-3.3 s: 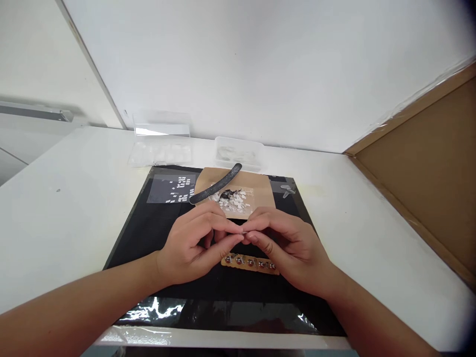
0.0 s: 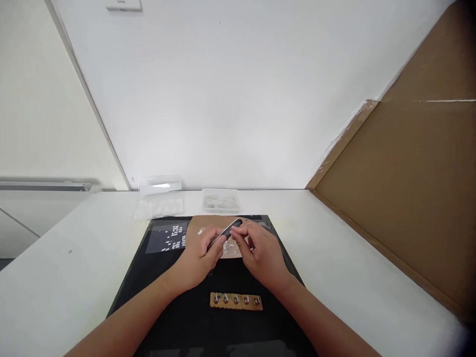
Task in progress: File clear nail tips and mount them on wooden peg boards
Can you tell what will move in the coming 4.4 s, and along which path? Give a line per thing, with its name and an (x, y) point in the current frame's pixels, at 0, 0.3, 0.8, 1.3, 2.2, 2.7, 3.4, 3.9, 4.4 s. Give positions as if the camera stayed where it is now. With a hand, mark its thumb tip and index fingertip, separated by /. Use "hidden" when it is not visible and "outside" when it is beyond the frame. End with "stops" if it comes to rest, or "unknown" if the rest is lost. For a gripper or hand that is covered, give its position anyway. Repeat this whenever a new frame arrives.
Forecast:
curved black nail file: (220, 235) (219, 237) (218, 237) (211, 233) (222, 237) (219, 253) (220, 238) stops
clear nail tip: (231, 229) (236, 227) (233, 229) (238, 226) (232, 231) (235, 230) (228, 235) (231, 233) (236, 220)
left hand: (227, 236)/(229, 243) (227, 237)/(229, 243) (225, 236)/(227, 250) (222, 234)/(223, 239) (227, 237)/(230, 249) (231, 245)/(234, 261) (229, 239)/(225, 261) (226, 237)/(222, 257) (228, 240)/(223, 261)
right hand: (235, 233)/(235, 238) (239, 230)/(240, 234) (236, 230)/(237, 233) (240, 228)/(241, 231) (235, 230)/(236, 234) (236, 230)/(239, 235) (232, 230)/(235, 237) (236, 228)/(237, 238) (239, 219)/(242, 226)

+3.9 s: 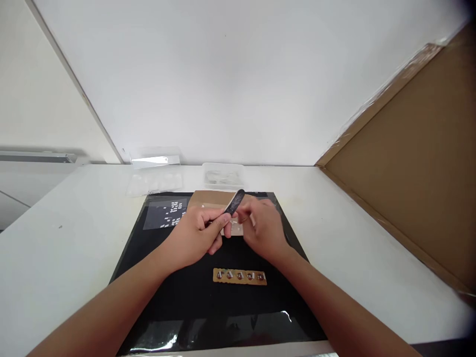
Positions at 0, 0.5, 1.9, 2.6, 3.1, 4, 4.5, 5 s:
clear nail tip: (237, 209) (244, 196) (235, 205) (235, 202) (232, 208) (235, 204) (233, 211) (235, 206)
right hand: (242, 205)/(243, 215) (248, 195)/(250, 202) (239, 205)/(243, 216) (239, 202)/(242, 212) (237, 204)/(241, 214) (238, 205)/(242, 215) (238, 207)/(243, 219) (240, 204)/(245, 216)

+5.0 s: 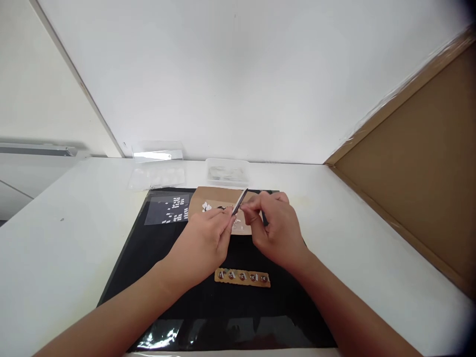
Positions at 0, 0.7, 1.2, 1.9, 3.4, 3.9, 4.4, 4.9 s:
curved black nail file: (235, 209) (236, 209) (236, 208) (222, 210) (229, 215) (233, 211) (234, 211) (237, 209)
clear nail tip: (241, 206) (242, 206) (238, 210) (245, 207) (247, 202) (249, 197) (243, 205) (242, 209)
left hand: (235, 218)/(233, 235) (235, 218)/(231, 235) (235, 216)/(235, 229) (229, 211)/(234, 200) (237, 216)/(247, 212) (236, 214)/(247, 214) (234, 215)/(246, 217) (235, 216)/(248, 214)
right hand: (247, 205)/(252, 217) (247, 206)/(252, 218) (244, 208)/(247, 220) (250, 205)/(253, 207) (249, 205)/(248, 211) stops

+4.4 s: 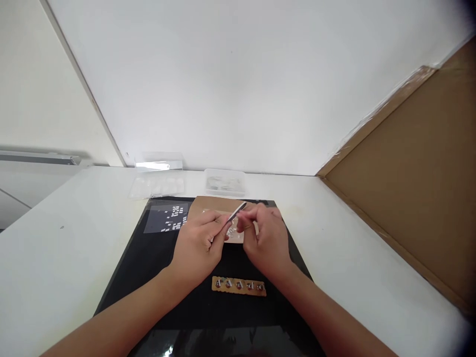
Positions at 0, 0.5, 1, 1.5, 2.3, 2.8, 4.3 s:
curved black nail file: (230, 219) (233, 217) (234, 219) (234, 219) (208, 210) (217, 209) (199, 212)
clear nail tip: (239, 213) (237, 217) (238, 219) (240, 216) (260, 207) (241, 220) (272, 201)
left hand: (230, 223)/(241, 225) (231, 224)/(243, 222) (231, 225)/(247, 219) (232, 225)/(246, 219) (209, 212)/(207, 191) (229, 219)/(231, 221) (221, 228)/(234, 219)
right hand: (244, 212)/(245, 220) (245, 211)/(246, 219) (246, 213)/(246, 223) (247, 213)/(248, 222) (267, 202)/(269, 216) (248, 221)/(257, 226) (280, 202)/(278, 202)

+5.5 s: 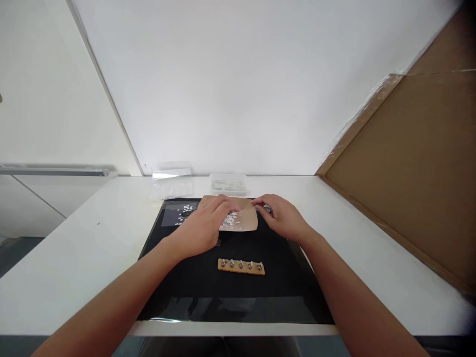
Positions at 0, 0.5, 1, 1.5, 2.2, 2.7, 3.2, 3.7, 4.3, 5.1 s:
left hand: (215, 222)/(240, 212) (225, 267)/(225, 261) (223, 261)/(224, 264) (225, 261)/(225, 265) (224, 263)/(226, 263) (224, 263)/(223, 264) (224, 263)/(224, 264) (224, 263)/(225, 263) (223, 263)/(227, 260) (223, 262)/(227, 258)
right hand: (259, 206)/(253, 205) (251, 209)/(246, 210) (245, 218)/(240, 217) (265, 212)/(250, 220) (243, 245)/(236, 256) (244, 259)/(237, 263) (248, 249)/(242, 256) (251, 250)/(249, 256) (259, 244)/(263, 248) (263, 245)/(265, 245)

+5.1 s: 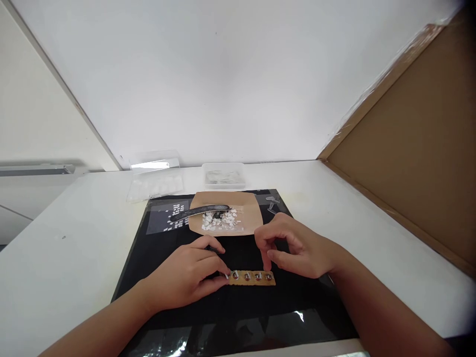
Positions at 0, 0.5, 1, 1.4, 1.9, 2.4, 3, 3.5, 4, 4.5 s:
left hand: (225, 281)/(229, 274) (226, 282)/(228, 275) (228, 283)/(230, 274) (228, 284)/(228, 272) (226, 283)/(230, 254) (225, 282)/(230, 248) (226, 281)/(231, 251) (226, 282)/(231, 261) (210, 255)/(213, 255) (151, 197)/(159, 192)
right hand: (275, 259)/(279, 261) (276, 269)/(276, 272) (280, 262)/(281, 263) (257, 264)/(262, 257) (252, 275)/(269, 272) (255, 280)/(269, 277) (271, 287)/(273, 279) (277, 287)/(273, 280) (275, 273)/(278, 273) (265, 208)/(250, 202)

